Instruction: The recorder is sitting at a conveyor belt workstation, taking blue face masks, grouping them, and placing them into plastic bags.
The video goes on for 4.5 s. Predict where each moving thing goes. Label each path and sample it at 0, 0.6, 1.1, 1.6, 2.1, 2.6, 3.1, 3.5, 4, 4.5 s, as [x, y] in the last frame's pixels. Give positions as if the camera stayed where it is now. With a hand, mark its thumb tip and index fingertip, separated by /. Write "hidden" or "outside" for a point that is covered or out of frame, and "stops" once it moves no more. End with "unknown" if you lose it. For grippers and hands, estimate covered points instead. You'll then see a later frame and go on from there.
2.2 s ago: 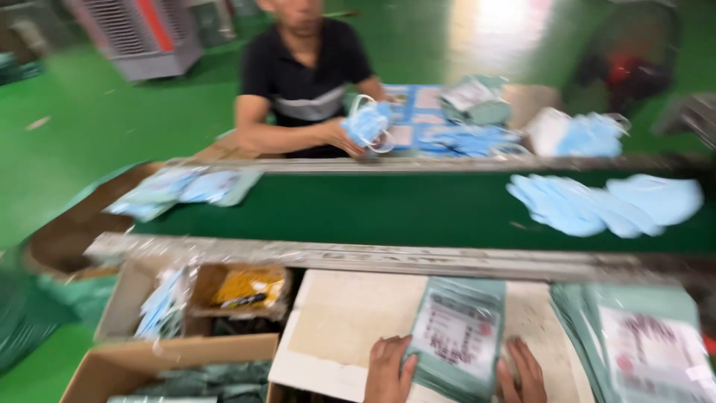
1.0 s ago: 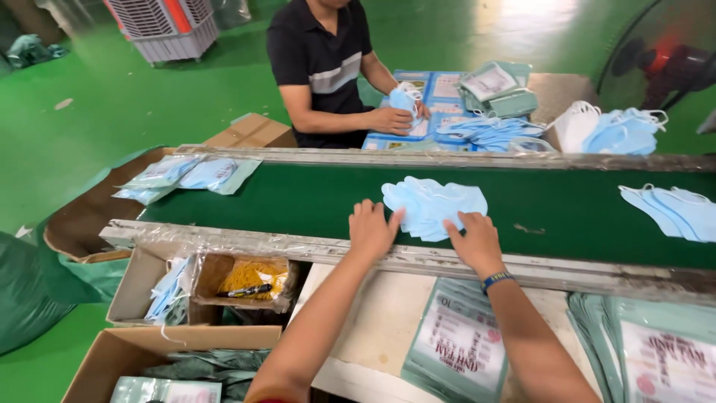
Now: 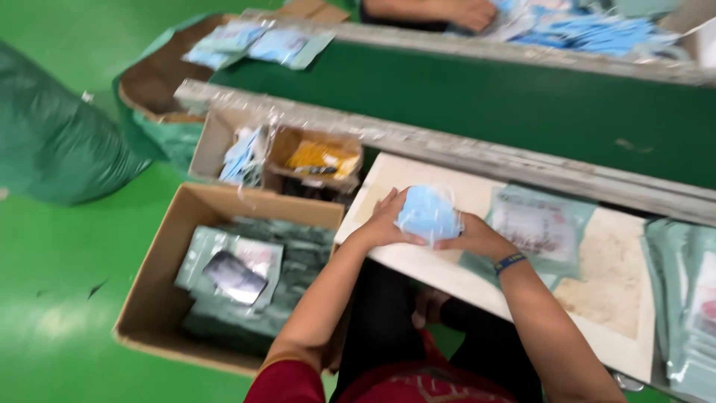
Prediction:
stack of blue face masks: [428, 213] [432, 227] [432, 281] [512, 328] [496, 282] [499, 229] [491, 349] [514, 338] [519, 353] [487, 312]
green printed plastic bag: [537, 229] [537, 229] [537, 229] [535, 233] [543, 244] [547, 239] [492, 343] [519, 325] [521, 346] [492, 308]
left hand: [421, 248]/[416, 190] [424, 247]/[419, 212] [419, 273]/[425, 248] [500, 334]/[502, 311] [478, 278]/[493, 263] [479, 244]/[482, 238] [491, 356]/[505, 344] [498, 315]/[499, 273] [486, 317]/[480, 309] [458, 275]/[461, 272]
right hand: [437, 247]/[434, 221] [428, 250]/[430, 232] [483, 279]/[486, 247] [522, 270]/[523, 260] [531, 250]/[519, 241] [490, 253]/[498, 221] [480, 337]/[483, 285] [520, 317]/[515, 310] [555, 323]/[550, 315] [571, 301]/[565, 282]

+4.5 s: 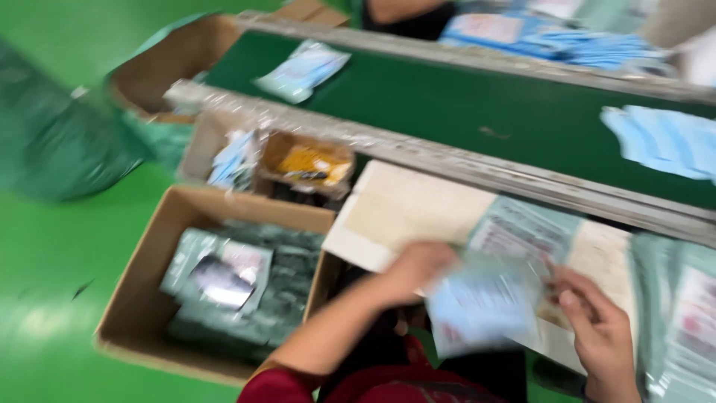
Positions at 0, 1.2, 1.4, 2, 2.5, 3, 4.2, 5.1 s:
stack of blue face masks: [479, 308] [283, 36] stops
stack of blue face masks: [662, 140] [540, 106] [556, 95] [419, 210] [414, 233] [441, 257] [471, 274] [495, 269]
green printed plastic bag: [483, 305] [286, 37] stops
green printed plastic bag: [524, 235] [524, 235] [524, 235] [524, 235] [524, 235] [524, 235] [516, 247] [492, 272]
left hand: [451, 271]/[454, 268] [510, 115]/[472, 115] [543, 120]/[515, 97] [416, 245]/[409, 192] [409, 254]/[403, 217] [427, 281]/[428, 260] [450, 273]/[458, 260] [456, 290]/[472, 293]
right hand: [562, 295]/[556, 276] [547, 134]/[564, 129] [544, 133]/[548, 136] [426, 244]/[426, 207] [426, 260]/[429, 231] [429, 304]/[422, 277] [510, 257]/[496, 252] [450, 325]/[452, 296]

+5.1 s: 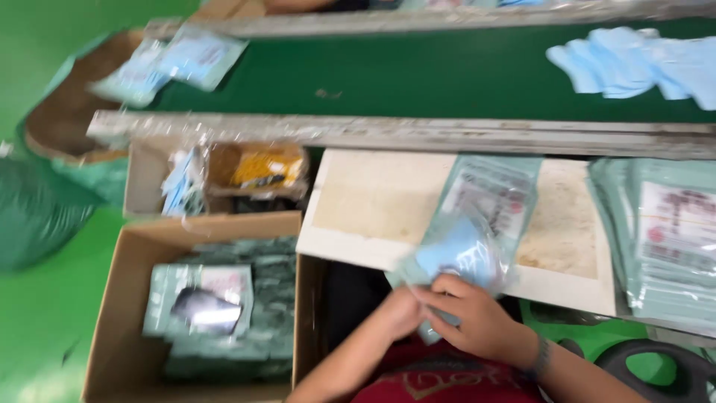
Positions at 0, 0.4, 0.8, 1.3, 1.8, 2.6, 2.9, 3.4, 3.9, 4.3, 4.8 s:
stack of blue face masks: [456, 253] [489, 325] [475, 319] [469, 307] [475, 314] [227, 63] stops
stack of blue face masks: [604, 63] [604, 63] [604, 63] [604, 63] [604, 63] [587, 67] [504, 67] [501, 101] [388, 208] [387, 215] [398, 211]
green printed plastic bag: [459, 253] [499, 324] [490, 313] [478, 298] [482, 310] [229, 68] stops
left hand: [434, 275]/[451, 273] [445, 309]/[452, 305] [461, 293]/[459, 287] [461, 290]/[456, 270] [452, 288]/[446, 280] [422, 175]/[421, 162] [483, 64]/[445, 74] [482, 130]/[473, 80] [390, 236]/[372, 185] [390, 240]/[379, 203] [390, 231]/[377, 203]
right hand: [432, 313]/[427, 284] [472, 306]/[471, 298] [470, 290]/[472, 288] [477, 289]/[472, 281] [503, 285]/[498, 279] [588, 91]/[618, 86] [521, 94]/[547, 80] [523, 124]/[521, 91] [394, 232]/[392, 198] [404, 230]/[399, 201] [396, 246]/[397, 229]

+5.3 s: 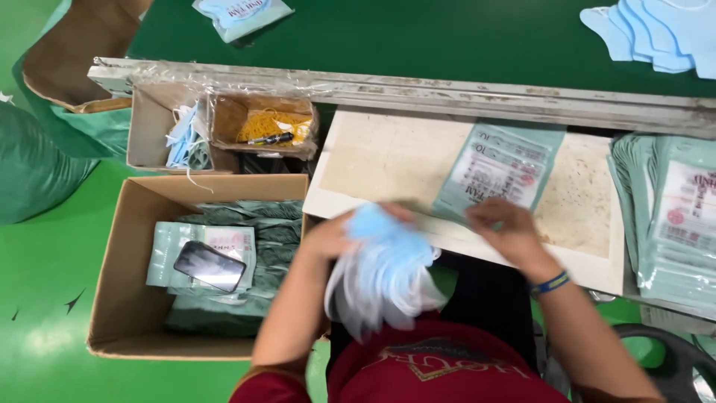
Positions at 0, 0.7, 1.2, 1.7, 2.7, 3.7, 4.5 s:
stack of blue face masks: [384, 263] [461, 281] [439, 212] [466, 192] [470, 281] [486, 281] [285, 30]
stack of blue face masks: [652, 32] [652, 32] [652, 32] [652, 32] [652, 32] [652, 32] [520, 40]
green printed plastic bag: [498, 174] [496, 174] [494, 179] [488, 193] [473, 274] [488, 276] [291, 30]
left hand: [389, 239]/[398, 209] [451, 272]/[460, 252] [438, 212]/[439, 200] [441, 216]/[455, 205] [463, 268]/[458, 260] [465, 257]/[457, 253] [449, 70]/[423, 61]
right hand: [470, 225]/[467, 216] [481, 191]/[473, 187] [466, 207]/[463, 189] [439, 240]/[434, 205] [477, 262]/[477, 260] [506, 251]/[504, 246] [549, 74]/[569, 64]

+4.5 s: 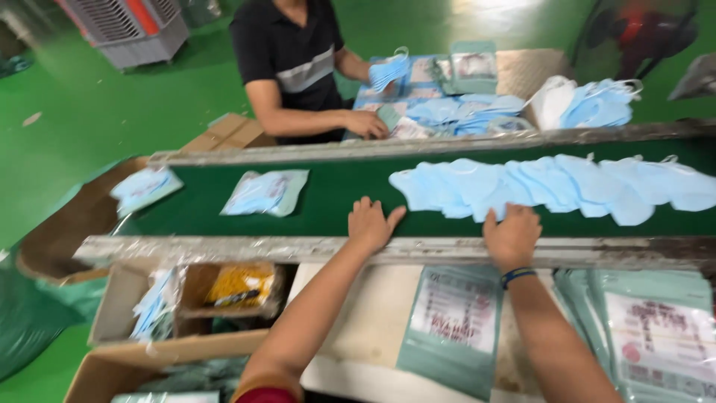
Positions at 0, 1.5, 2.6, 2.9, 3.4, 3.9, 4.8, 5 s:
stack of blue face masks: [459, 188] [372, 342] outside outside [404, 356] [417, 322] outside outside
green printed plastic bag: [454, 322] [454, 322] [451, 314] [446, 323] [437, 337] [437, 329] outside outside
left hand: [406, 210]/[383, 201] [359, 353]/[354, 316] outside/[432, 401] outside/[438, 396] [403, 356]/[402, 333] [403, 354]/[420, 339] outside [407, 398]/[396, 397]
right hand: [492, 211]/[508, 202] [393, 342]/[382, 325] [457, 343]/[458, 337] [441, 328]/[429, 313] [432, 326]/[422, 316] [407, 374]/[403, 350] outside [445, 390]/[445, 381]

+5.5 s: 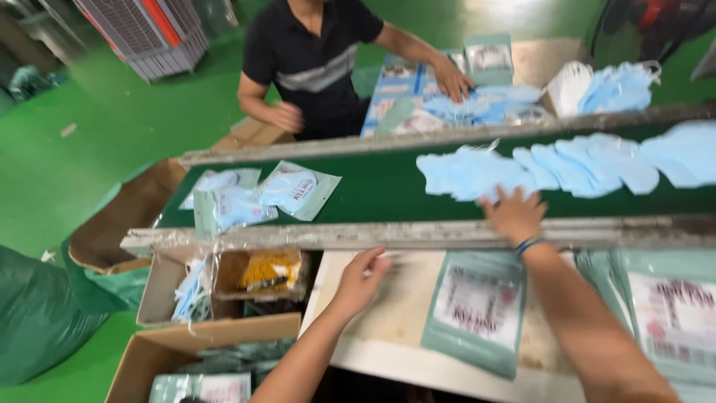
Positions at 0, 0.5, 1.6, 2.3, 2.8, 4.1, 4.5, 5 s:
stack of blue face masks: [472, 175] [468, 179] [370, 320] [371, 324] [382, 319] outside [410, 366] [409, 334]
green printed plastic bag: [477, 310] [477, 310] [477, 310] [477, 310] [477, 310] [469, 301] [455, 327] [454, 310]
left hand: [388, 264]/[383, 249] [470, 182]/[439, 172] [381, 342]/[369, 294] [387, 337]/[367, 290] [377, 344]/[372, 302] outside/[441, 398] [413, 354]/[414, 341] [413, 344]/[426, 330]
right hand: [482, 201]/[499, 184] [468, 203]/[479, 194] [407, 342]/[391, 298] [402, 332]/[388, 277] [406, 324]/[406, 296] [459, 326]/[451, 312] [459, 331]/[445, 325] [430, 342]/[428, 314]

